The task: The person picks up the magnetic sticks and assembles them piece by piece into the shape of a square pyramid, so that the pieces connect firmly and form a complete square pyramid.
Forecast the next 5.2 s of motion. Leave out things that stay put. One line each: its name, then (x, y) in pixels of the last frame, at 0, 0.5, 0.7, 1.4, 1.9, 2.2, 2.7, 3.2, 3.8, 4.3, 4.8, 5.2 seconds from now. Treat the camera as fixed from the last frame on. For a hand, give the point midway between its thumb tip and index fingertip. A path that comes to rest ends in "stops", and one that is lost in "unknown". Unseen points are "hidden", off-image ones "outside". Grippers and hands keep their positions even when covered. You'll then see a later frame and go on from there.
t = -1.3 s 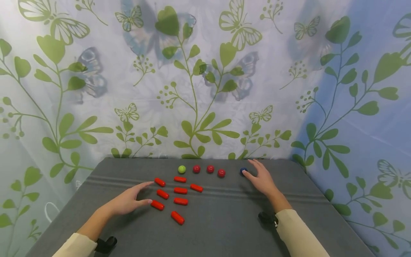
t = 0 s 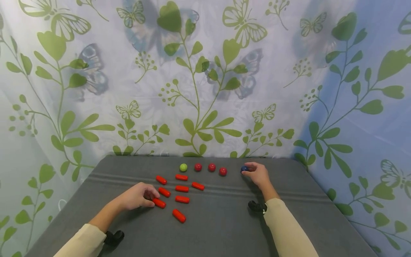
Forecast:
blue magnetic ball: (245, 169) (246, 170) (246, 170) (245, 175) (243, 183) (239, 190) (234, 201) (233, 208) stops
red magnetic stick: (159, 203) (160, 203) (159, 203) (163, 202) (180, 199) (194, 199) (211, 203) (218, 207) (222, 210) stops
left hand: (159, 203) (159, 204) (159, 205) (164, 203) (182, 201) (195, 202) (212, 206) (219, 210) (222, 212) (210, 190) (190, 167) (187, 164)
right hand: (247, 169) (248, 170) (248, 170) (247, 174) (244, 183) (240, 191) (236, 202) (235, 209) (235, 213) stops

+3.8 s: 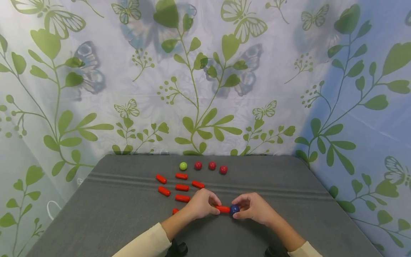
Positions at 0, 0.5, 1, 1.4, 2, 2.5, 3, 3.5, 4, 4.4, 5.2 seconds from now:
green magnetic ball: (183, 166) (183, 166) (183, 166) (183, 166) (184, 165) (184, 166) (192, 173) (202, 194) (207, 207) stops
left hand: (223, 212) (210, 189) (190, 166) (187, 163) (187, 165) (187, 166) (196, 174) (206, 195) (212, 210) (213, 212) (207, 210)

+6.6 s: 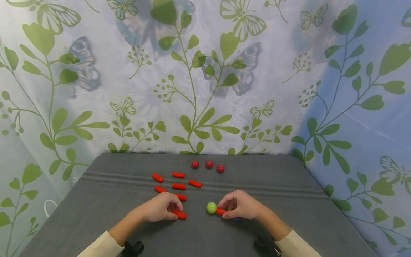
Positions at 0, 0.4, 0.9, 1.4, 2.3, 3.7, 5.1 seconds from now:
blue magnetic ball: (236, 217) (236, 224) (233, 226) stops
green magnetic ball: (211, 208) (219, 203) (221, 202) (224, 201) (228, 200) stops
red magnetic stick: (179, 214) (188, 211) (197, 207) (206, 206) (214, 200) stops
left hand: (182, 217) (191, 214) (201, 210) (210, 208) (217, 203) (219, 201) (211, 161)
right hand: (224, 214) (227, 213) (227, 213) (229, 213) (231, 211) stops

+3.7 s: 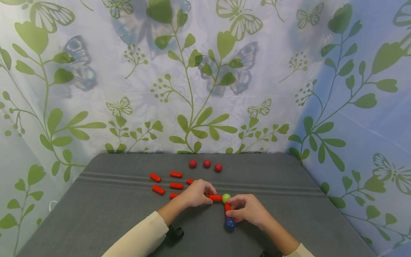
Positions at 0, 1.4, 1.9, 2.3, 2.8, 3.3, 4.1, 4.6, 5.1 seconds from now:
red magnetic ball: (193, 164) hidden hidden hidden (194, 161) (193, 163) (193, 168) (195, 175) (197, 186)
left hand: (217, 201) (209, 161) (211, 161) (204, 163) (200, 164) (199, 165) (199, 170) (200, 177) (203, 188)

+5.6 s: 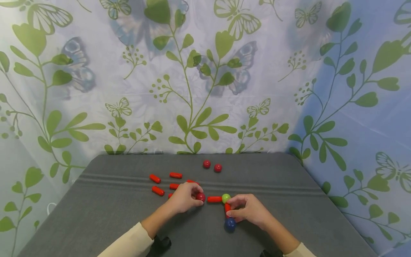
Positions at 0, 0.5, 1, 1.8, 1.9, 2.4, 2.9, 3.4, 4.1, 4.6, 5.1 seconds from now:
blue magnetic ball: (230, 223) (230, 223) (229, 224) (229, 224) (233, 224) (209, 223) (201, 225) stops
green magnetic ball: (226, 198) (226, 198) (225, 198) (225, 198) (226, 199) (229, 209) (228, 225) stops
red magnetic ball: (200, 198) (202, 198) (202, 199) (209, 194) (210, 193) (214, 190) (224, 200) (226, 201) (223, 199) stops
red magnetic stick: (228, 210) (228, 210) (227, 209) (227, 210) (229, 211) (220, 216) (216, 224) stops
red magnetic stick: (215, 199) (215, 199) (214, 199) (215, 200) (216, 200) (221, 199) (226, 211) (228, 213) (225, 211) stops
left hand: (205, 200) (207, 201) (206, 201) (210, 205) (214, 211) (218, 226) (210, 228) (207, 221) (177, 196) (171, 194) (162, 192)
right hand: (230, 209) (229, 209) (229, 208) (228, 197) (227, 199) (230, 208) (231, 210) (228, 200) stops

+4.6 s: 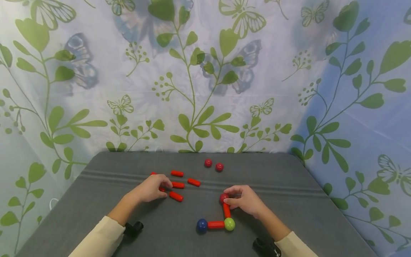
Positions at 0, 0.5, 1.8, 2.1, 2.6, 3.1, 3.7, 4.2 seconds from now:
red magnetic stick: hidden (159, 189) (175, 189) (186, 192) (198, 196) (206, 197) (213, 197) (212, 198)
left hand: (172, 193) (163, 191) (179, 192) (191, 194) (203, 198) (211, 200) (216, 200) (214, 190)

